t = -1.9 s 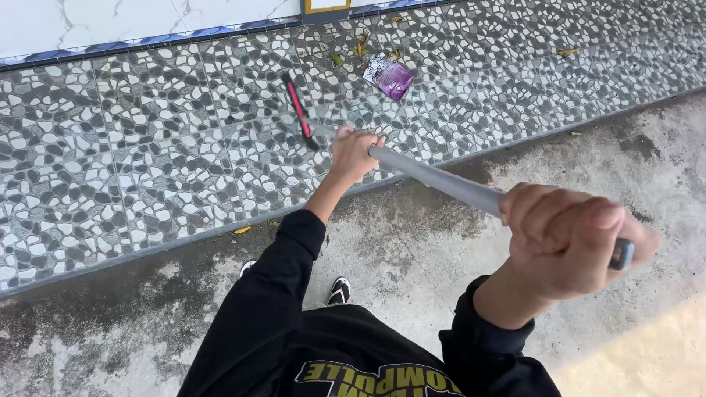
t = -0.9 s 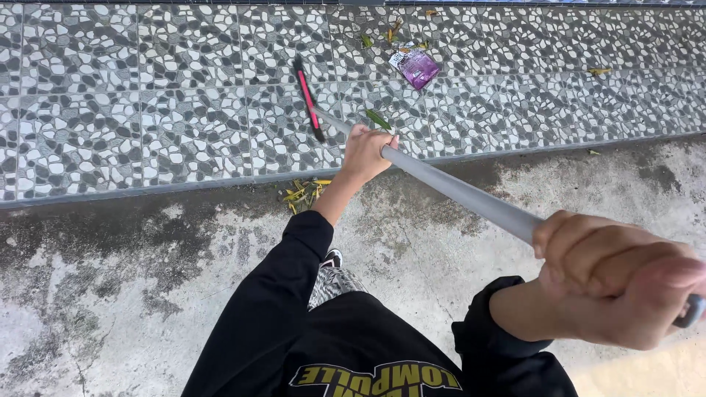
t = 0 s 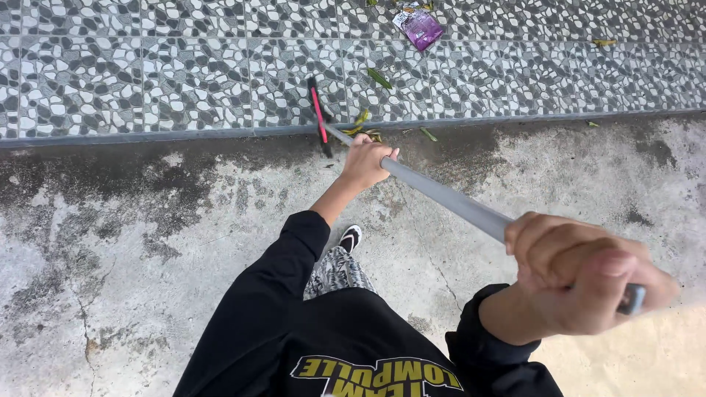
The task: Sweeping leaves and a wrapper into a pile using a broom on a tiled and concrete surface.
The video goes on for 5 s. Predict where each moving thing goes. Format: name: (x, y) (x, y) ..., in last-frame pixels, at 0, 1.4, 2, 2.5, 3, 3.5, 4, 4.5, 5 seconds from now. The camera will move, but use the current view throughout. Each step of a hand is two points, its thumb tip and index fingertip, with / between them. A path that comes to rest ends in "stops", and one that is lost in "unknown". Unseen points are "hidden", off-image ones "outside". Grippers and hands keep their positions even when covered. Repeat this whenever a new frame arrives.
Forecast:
broom with grey handle and red-black head: (392, 167) (412, 199) (515, 209) (506, 185) (512, 186) (642, 188) (592, 191) (688, 198) (598, 173)
pile of yellow and green leaves: (361, 127) (499, 152) (499, 152) (499, 152) (499, 152) (563, 147) (503, 139) stops
left hand: (400, 152)/(384, 169) (373, 193)/(374, 191) (471, 192)/(466, 202) (462, 181)/(464, 184) (457, 185)/(458, 185) (570, 183)/(570, 190) (504, 183)/(500, 191) (616, 192)/(613, 196) (519, 171)/(520, 179)
right hand: (623, 256)/(561, 292) (561, 200)/(547, 231) outside outside/(682, 236) outside outside outside outside outside

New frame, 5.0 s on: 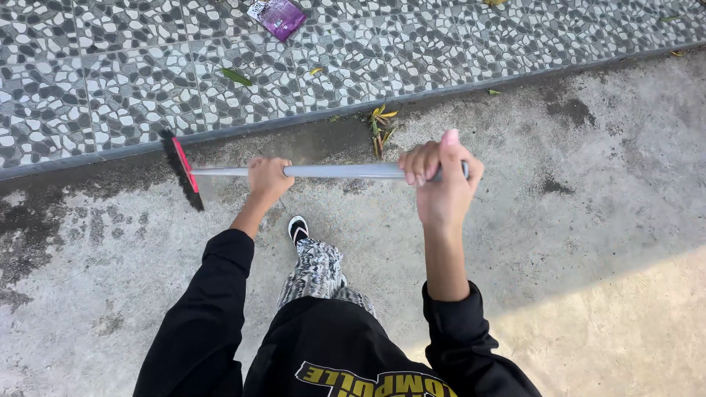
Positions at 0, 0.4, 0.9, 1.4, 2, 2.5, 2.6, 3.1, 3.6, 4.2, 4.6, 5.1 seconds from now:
broom with grey handle and red-black head: (296, 171) (358, 107) (265, 48) outside outside outside outside outside outside outside outside outside
purple and white wrapper: (278, 18) (278, 18) (278, 18) outside outside outside outside outside stops
left hand: (288, 171)/(288, 181) (361, 124)/(362, 132) (284, 80)/(287, 76) (317, 18)/(314, 28) (252, 21)/(256, 23) outside outside outside outside outside outside outside
right hand: (456, 136)/(431, 177) (502, 47)/(472, 105) outside outside outside unknown

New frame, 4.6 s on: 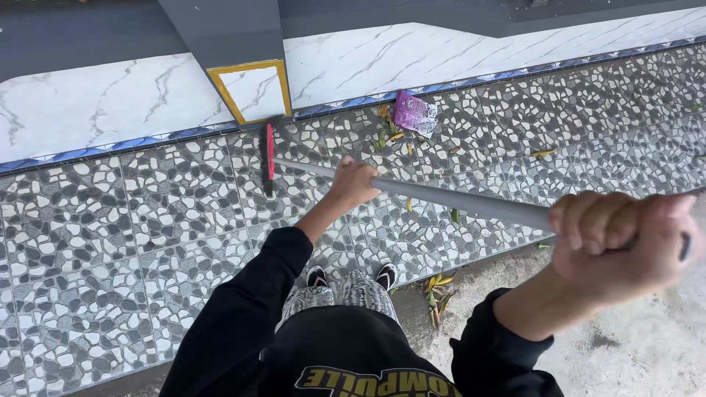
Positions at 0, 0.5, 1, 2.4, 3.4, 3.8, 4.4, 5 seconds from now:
broom with grey handle and red-black head: (382, 183) (379, 175) (531, 169) (554, 150) (585, 171) (514, 185) (589, 231) (534, 319)
purple and white wrapper: (415, 114) (415, 114) (415, 114) (573, 110) (480, 123) stops
cluster of small dry leaves: (387, 125) (387, 125) (387, 125) (464, 123) (474, 139) stops
left hand: (374, 181)/(369, 190) (362, 173)/(359, 182) (492, 166)/(486, 175) (514, 148)/(502, 154) (544, 164)/(526, 170) (464, 174)/(454, 187) (544, 200)/(526, 205) (486, 271)/(477, 281)
right hand: (652, 207)/(610, 249) (504, 160)/(492, 196) outside (687, 175)/(659, 206) outside/(697, 256) outside/(695, 221) outside outside

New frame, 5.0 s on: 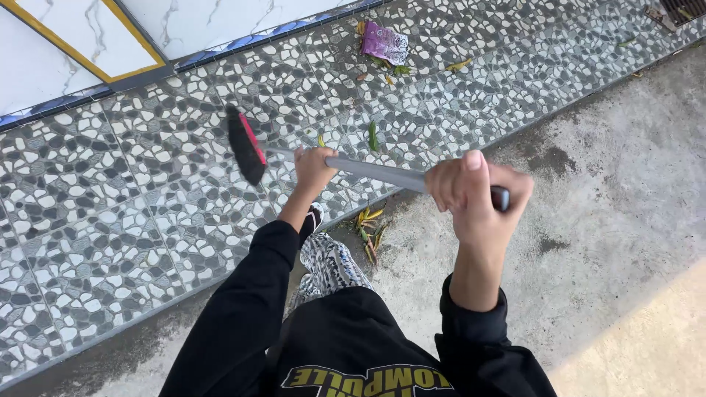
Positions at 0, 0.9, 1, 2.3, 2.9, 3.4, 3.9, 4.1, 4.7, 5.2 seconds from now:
broom with grey handle and red-black head: (336, 163) (406, 226) (461, 222) (572, 292) (552, 346) (521, 390) (666, 339) (678, 359) (705, 327) (608, 346)
pile of yellow and green leaves: (370, 230) (370, 230) (370, 230) (370, 230) outside outside (525, 258) (509, 219) stops
left hand: (337, 155)/(331, 169) (378, 211)/(380, 220) (429, 202)/(431, 209) (528, 240)/(521, 251) (494, 287)/(499, 291) (461, 340)/(464, 337) (597, 298)/(599, 301) (595, 313)/(601, 322) (607, 283)/(612, 286) (521, 312)/(526, 317)
right hand: (461, 157)/(450, 211) (597, 235)/(584, 274) (701, 261)/(689, 293) outside outside outside outside outside outside outside

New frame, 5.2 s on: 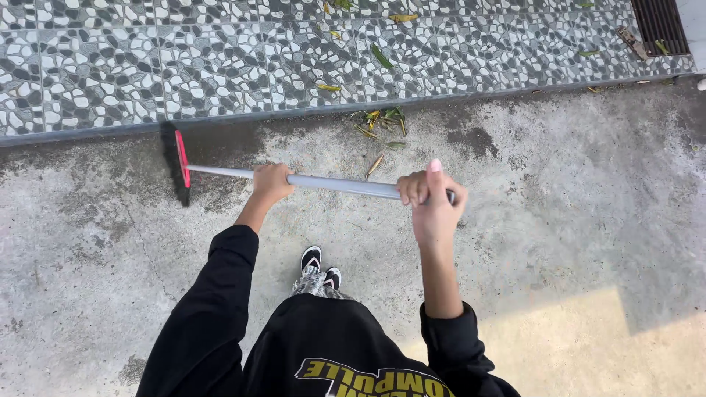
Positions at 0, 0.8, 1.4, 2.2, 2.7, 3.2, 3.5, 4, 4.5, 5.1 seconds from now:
broom with grey handle and red-black head: (298, 180) (438, 166) (542, 185) (502, 196) (544, 165) (415, 87) (515, 36) (378, 17) outside outside
pile of yellow and green leaves: (381, 120) (381, 120) (521, 134) (459, 111) stops
long green leaf: (382, 57) (382, 57) (382, 57) (382, 57) (382, 57) (382, 57) outside (525, 75) stops
broad yellow leaf: (404, 18) (404, 18) (404, 18) (404, 18) (404, 18) (404, 18) (404, 18) (404, 18) outside (415, 10)
slender yellow leaf: (329, 87) (329, 87) (329, 87) (329, 87) (329, 87) (329, 87) outside (483, 74) stops
left hand: (292, 186)/(293, 190) (424, 164)/(425, 172) (508, 171)/(498, 180) (451, 193)/(454, 198) (492, 158)/(488, 169) (382, 110)/(384, 115) (485, 72)/(486, 77) (346, 53)/(347, 51) outside outside

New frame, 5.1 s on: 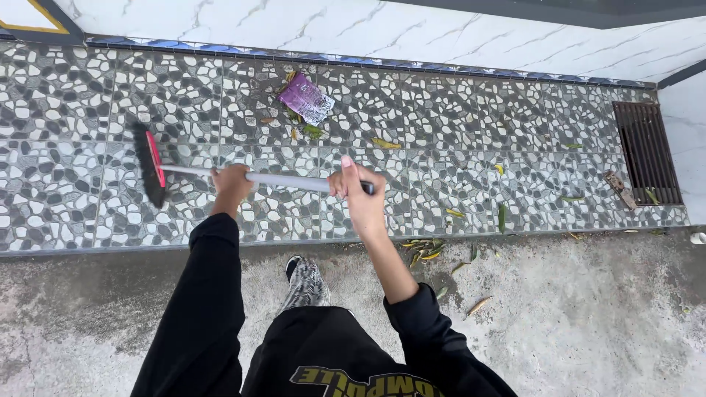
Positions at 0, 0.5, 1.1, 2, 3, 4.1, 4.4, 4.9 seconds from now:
broom with grey handle and red-black head: (257, 178) (377, 102) (339, 46) (372, 13) (442, 48) (562, 70) (585, 65) (531, 100)
purple and white wrapper: (307, 98) (372, 85) (411, 80) stops
cluster of small dry leaves: (300, 126) (323, 38) (383, 75) stops
left hand: (257, 183)/(256, 175) (386, 111)/(378, 126) (330, 77)/(330, 83) (355, 61)/(356, 63) (413, 84)/(412, 91) (518, 103)/(510, 109) (528, 104)/(531, 107) (484, 128)/(485, 131)
right hand: (355, 162)/(347, 195) (587, 83)/(548, 147) outside/(421, 14) outside outside/(557, 15) outside outside outside

